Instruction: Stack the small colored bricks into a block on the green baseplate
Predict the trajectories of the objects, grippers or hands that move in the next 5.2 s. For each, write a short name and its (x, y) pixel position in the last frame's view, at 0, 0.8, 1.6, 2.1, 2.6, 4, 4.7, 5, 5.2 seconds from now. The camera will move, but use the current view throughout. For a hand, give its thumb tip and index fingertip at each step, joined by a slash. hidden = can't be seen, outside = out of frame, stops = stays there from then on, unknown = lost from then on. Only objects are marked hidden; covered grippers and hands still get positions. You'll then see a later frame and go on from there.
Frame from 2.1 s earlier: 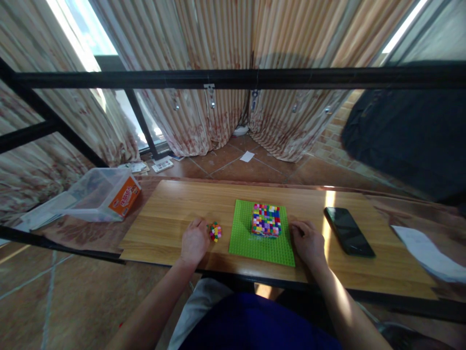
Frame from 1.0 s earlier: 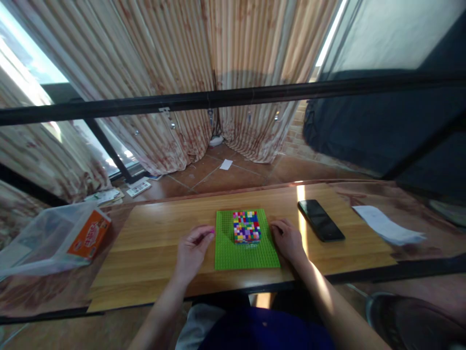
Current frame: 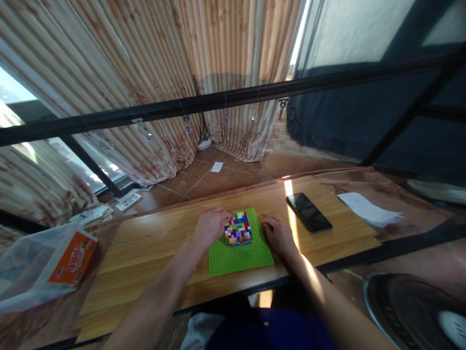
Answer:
left hand: (228, 218)/(231, 223) (225, 218)/(230, 214) (230, 221)/(234, 217) (214, 225)/(211, 213) (182, 264)/(191, 254) (229, 220)/(234, 221) (230, 220)/(234, 222) (229, 220)/(233, 217) (230, 221)/(233, 215)

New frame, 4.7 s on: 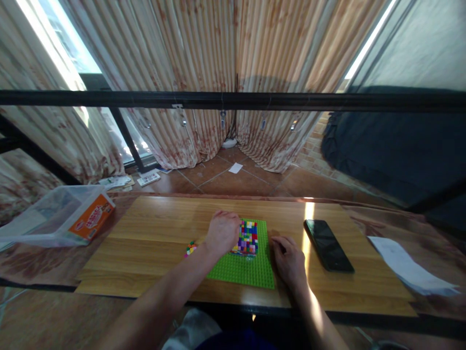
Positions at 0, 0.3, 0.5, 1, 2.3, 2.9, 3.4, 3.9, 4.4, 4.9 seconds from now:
left hand: (239, 226)/(242, 229) (238, 225)/(242, 223) (239, 227)/(243, 221) (242, 228)/(243, 222) (189, 255)/(195, 253) (196, 240)/(199, 237) (238, 226)/(243, 224) (243, 225)/(247, 228) (241, 227)/(246, 228) (241, 231)/(247, 228)

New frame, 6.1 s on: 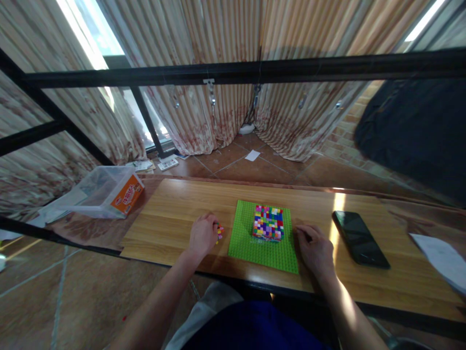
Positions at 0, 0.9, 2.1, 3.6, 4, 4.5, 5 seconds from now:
left hand: (214, 225)/(218, 227) (227, 218)/(234, 217) (266, 210)/(272, 209) (243, 219)/(247, 207) (205, 228)/(211, 225) (215, 227)/(218, 230) (236, 215)/(240, 217)

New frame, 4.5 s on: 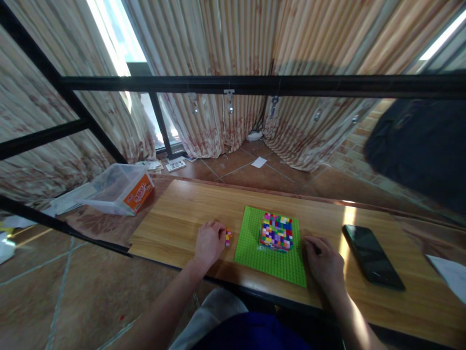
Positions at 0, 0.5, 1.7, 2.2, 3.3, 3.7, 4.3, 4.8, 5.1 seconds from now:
left hand: (223, 231)/(225, 234) (246, 220)/(250, 223) (279, 219)/(284, 214) (279, 222)/(281, 217) (225, 228)/(229, 219) (211, 237)/(214, 237) (266, 222)/(272, 224) (282, 221)/(287, 220) (281, 218)/(287, 220)

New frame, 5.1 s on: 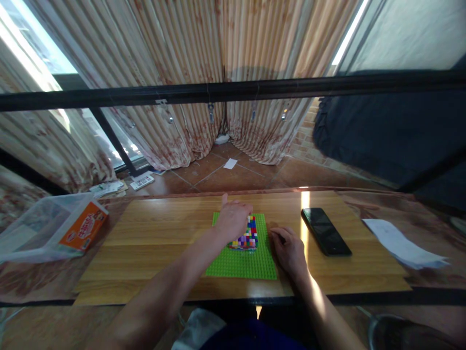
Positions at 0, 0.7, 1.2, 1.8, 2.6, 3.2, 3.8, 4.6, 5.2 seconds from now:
small yellow brick: hidden hidden hidden hidden (207, 240) hidden hidden (250, 219) hidden
left hand: (245, 220)/(250, 220) (248, 224)/(252, 220) (249, 223)/(251, 217) (191, 263)/(196, 259) (208, 243)/(210, 245) (252, 220)/(256, 223) (251, 221)/(255, 223) (247, 222)/(255, 217) (241, 222)/(245, 211)

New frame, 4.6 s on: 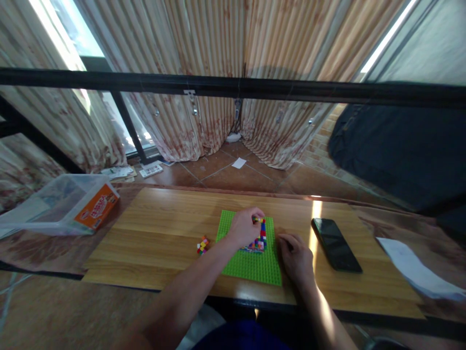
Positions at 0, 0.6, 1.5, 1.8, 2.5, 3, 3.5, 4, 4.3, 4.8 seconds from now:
small white brick: hidden hidden hidden (199, 243) (252, 223) (263, 219) (263, 219) (262, 220) (261, 220) hidden
left hand: (256, 224)/(265, 220) (250, 222)/(256, 212) (197, 248)/(204, 248) (199, 244)/(203, 245) (252, 224)/(256, 224) (262, 219)/(265, 221) (263, 219)/(266, 221) (262, 220)/(264, 222) stops

